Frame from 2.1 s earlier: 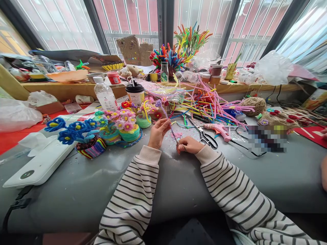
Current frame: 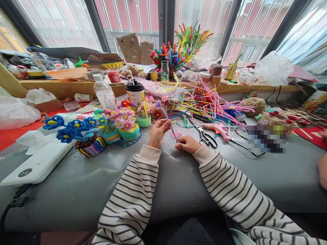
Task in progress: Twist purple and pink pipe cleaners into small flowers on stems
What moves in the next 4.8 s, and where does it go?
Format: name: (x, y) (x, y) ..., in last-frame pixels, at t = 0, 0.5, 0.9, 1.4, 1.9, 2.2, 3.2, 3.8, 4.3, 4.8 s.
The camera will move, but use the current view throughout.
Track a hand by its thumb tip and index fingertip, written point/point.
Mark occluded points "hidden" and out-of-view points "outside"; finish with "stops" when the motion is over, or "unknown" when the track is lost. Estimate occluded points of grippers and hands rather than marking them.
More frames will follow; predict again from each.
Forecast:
right hand: (173, 145)/(179, 150) (173, 143)/(186, 146) (174, 144)/(179, 151) (171, 144)/(180, 151) (173, 140)/(181, 148) (173, 143)/(177, 150) (173, 145)/(183, 150) stops

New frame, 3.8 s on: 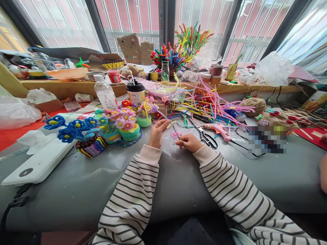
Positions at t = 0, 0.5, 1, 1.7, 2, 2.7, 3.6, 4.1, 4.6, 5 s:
purple pipe-cleaner flower on pink stem: (167, 122) (168, 121) (169, 121) (170, 121) (169, 121) (174, 122) (171, 124) (169, 124) stops
small dark metal snips: (176, 132) (177, 132) (176, 133) (176, 133) (176, 132) (185, 128) (183, 129) (179, 133) (175, 137) (177, 137)
left hand: (170, 122)/(168, 121) (170, 122)/(169, 121) (171, 124)/(170, 122) (172, 124)/(171, 123) (172, 124)/(170, 123) (176, 128)/(175, 128) (172, 123)/(172, 125) (169, 122)/(168, 123) (170, 123)/(168, 125) (166, 121)/(165, 123)
right hand: (174, 143)/(182, 149) (177, 142)/(181, 149) (174, 144)/(182, 148) (176, 143)/(180, 149) (175, 143)/(184, 148) (177, 135)/(179, 140) (177, 140)/(175, 142) (180, 139)/(177, 150) (174, 147)/(179, 153) (172, 145)/(185, 148)

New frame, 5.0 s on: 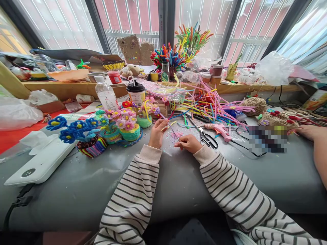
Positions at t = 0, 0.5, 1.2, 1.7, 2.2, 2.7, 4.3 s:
right hand: (173, 145)/(185, 148) (176, 146)/(177, 153) (175, 145)/(180, 152) (176, 145)/(178, 153) (173, 144)/(181, 150) (174, 146)/(178, 152) (179, 136)/(174, 148)

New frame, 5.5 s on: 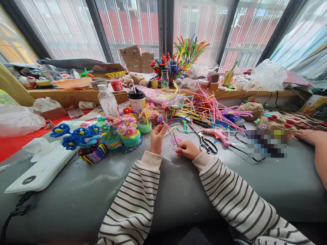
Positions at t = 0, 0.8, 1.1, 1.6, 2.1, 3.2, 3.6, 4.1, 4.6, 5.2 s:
purple pipe-cleaner flower on pink stem: (168, 131) (169, 131) (171, 132) (171, 133) (170, 132) (170, 130) (172, 131) (173, 132) (175, 130) (183, 128)
small dark metal snips: (175, 140) (175, 140) (175, 142) (175, 143) (175, 142) (180, 135) (181, 135) (181, 135) (182, 134) (191, 129)
left hand: (167, 127)/(167, 128) (167, 127)/(167, 128) (170, 129)/(170, 129) (170, 129)/(170, 129) (169, 128)/(169, 128) (170, 129)/(170, 128) (172, 129)/(171, 130) (174, 130)/(172, 132) (176, 132)/(175, 133) (182, 142)/(183, 142)
right hand: (173, 150)/(179, 157) (171, 149)/(181, 155) (175, 152)/(177, 158) (171, 152)/(182, 156) (171, 151)/(181, 156) (174, 146)/(174, 149) (174, 144)/(173, 148) (174, 145)/(173, 148) (176, 146)/(176, 149) (184, 134)/(183, 137)

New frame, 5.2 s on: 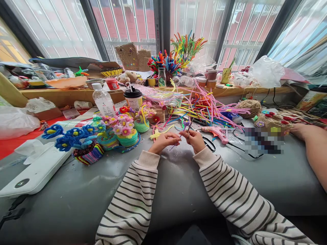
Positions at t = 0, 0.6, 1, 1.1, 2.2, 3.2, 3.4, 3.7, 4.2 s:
purple pipe-cleaner flower on pink stem: (181, 127) (172, 125) (172, 126) (173, 126) stops
small dark metal snips: (189, 127) (186, 128) (176, 135) stops
left hand: (180, 140)/(181, 141) (176, 136)/(177, 136) (174, 135)/(175, 136) stops
right hand: (182, 132)/(181, 135) (182, 132)/(177, 139) (176, 143)/(174, 152) (175, 144)/(174, 152) (174, 145)/(182, 151) (174, 146)/(182, 151) (175, 144)/(181, 152) (177, 143)/(177, 153) (175, 144)/(180, 152)

